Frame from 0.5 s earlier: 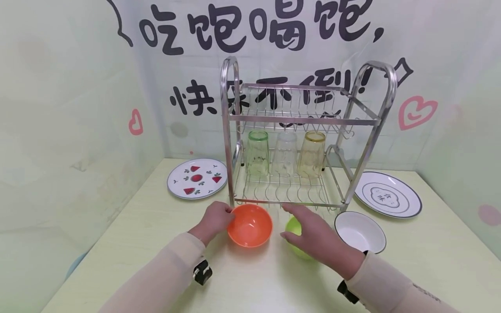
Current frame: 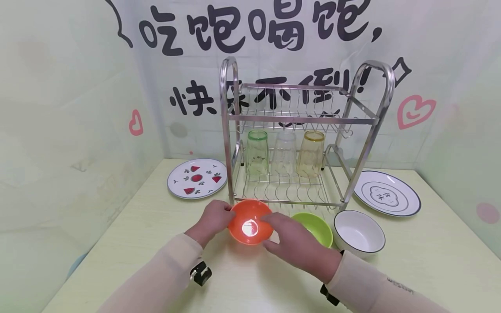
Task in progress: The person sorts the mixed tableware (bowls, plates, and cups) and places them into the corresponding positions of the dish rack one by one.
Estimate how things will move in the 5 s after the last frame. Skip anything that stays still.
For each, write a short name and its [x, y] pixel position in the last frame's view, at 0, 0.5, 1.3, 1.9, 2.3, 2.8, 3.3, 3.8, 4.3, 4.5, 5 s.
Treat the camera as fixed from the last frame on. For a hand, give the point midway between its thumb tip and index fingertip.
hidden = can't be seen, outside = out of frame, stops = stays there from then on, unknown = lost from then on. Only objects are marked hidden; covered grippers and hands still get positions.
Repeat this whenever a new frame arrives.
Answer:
orange plastic bowl: [250, 222] [256, 221] [259, 216] [261, 208] [258, 198] [262, 184] [260, 178] [256, 175] [250, 176] stops
left hand: [227, 214] [232, 214] [234, 210] [238, 201] [238, 190] [221, 178] [222, 161] stops
right hand: [253, 231] [241, 239] [242, 241] [244, 232] [249, 221] [256, 199] [256, 184] [252, 177] [247, 175] stops

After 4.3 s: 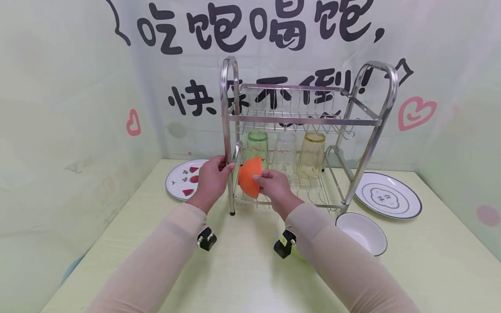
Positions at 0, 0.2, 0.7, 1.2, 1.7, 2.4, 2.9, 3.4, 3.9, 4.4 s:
right hand: [247, 177] [247, 177] [244, 178] [243, 179] [243, 178] [239, 180] [238, 180] [240, 180] [250, 178] [260, 180]

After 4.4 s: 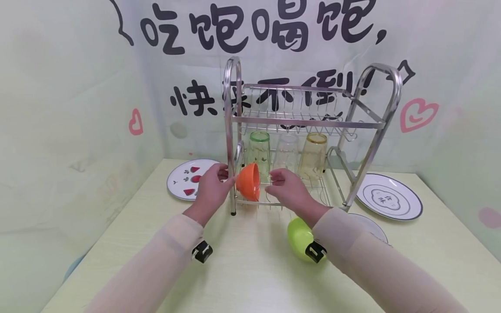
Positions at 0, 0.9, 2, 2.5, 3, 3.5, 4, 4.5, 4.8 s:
lime green plastic bowl: [304, 240] [304, 240] [304, 240] [304, 240] [315, 240] [314, 241] [308, 238] [301, 232] [297, 231]
left hand: [226, 172] [226, 184] [240, 207] [245, 215] [248, 216] [249, 219] [253, 225] [261, 221] [264, 219]
right hand: [261, 181] [288, 209] [302, 247] [302, 254] [304, 259] [304, 261] [299, 256] [291, 252] [286, 253]

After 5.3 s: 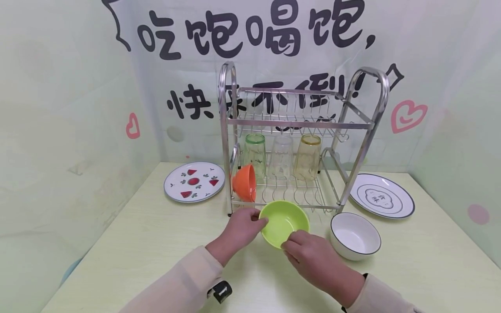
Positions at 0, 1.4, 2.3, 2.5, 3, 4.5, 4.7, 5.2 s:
lime green plastic bowl: [284, 224] [278, 223] [277, 214] [278, 211] [278, 196] [274, 181] [273, 182] [269, 183]
left hand: [259, 220] [253, 217] [250, 201] [244, 198] [229, 186] [225, 169] stops
right hand: [277, 250] [266, 248] [267, 238] [270, 233] [275, 214] [268, 179] [267, 180] [263, 180]

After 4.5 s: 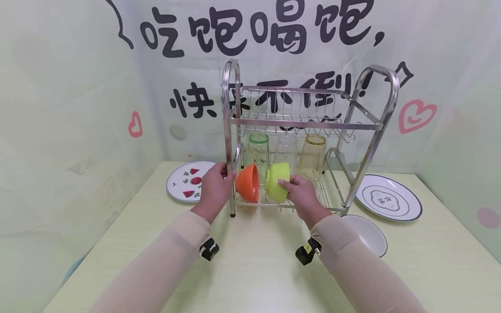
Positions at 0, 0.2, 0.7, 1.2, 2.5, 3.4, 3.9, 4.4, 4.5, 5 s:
left hand: [227, 169] [227, 168] [227, 168] [227, 168] [228, 168] [227, 168] [227, 168] [224, 171] [223, 173] [224, 181]
right hand: [271, 180] [270, 180] [267, 180] [266, 180] [264, 182] [264, 182] [275, 180] [289, 179] [293, 179] [310, 188]

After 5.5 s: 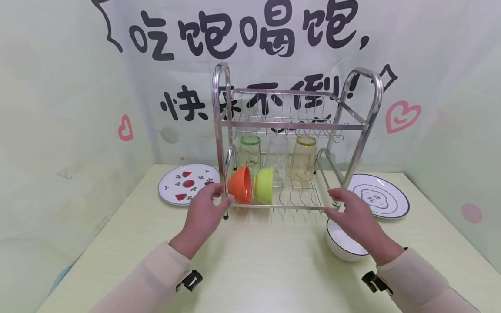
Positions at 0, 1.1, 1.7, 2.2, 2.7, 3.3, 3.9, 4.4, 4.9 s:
white bowl with black rim: [349, 240] [349, 240] [354, 238] [354, 238] [349, 239] [334, 241] [311, 243] [298, 242] [290, 244]
left hand: [222, 192] [238, 208] [246, 216] [252, 222] [254, 225] [258, 221] [265, 222] [271, 224] [268, 226]
right hand: [319, 200] [355, 222] [357, 231] [357, 231] [352, 230] [336, 229] [315, 229] [300, 227] [292, 228]

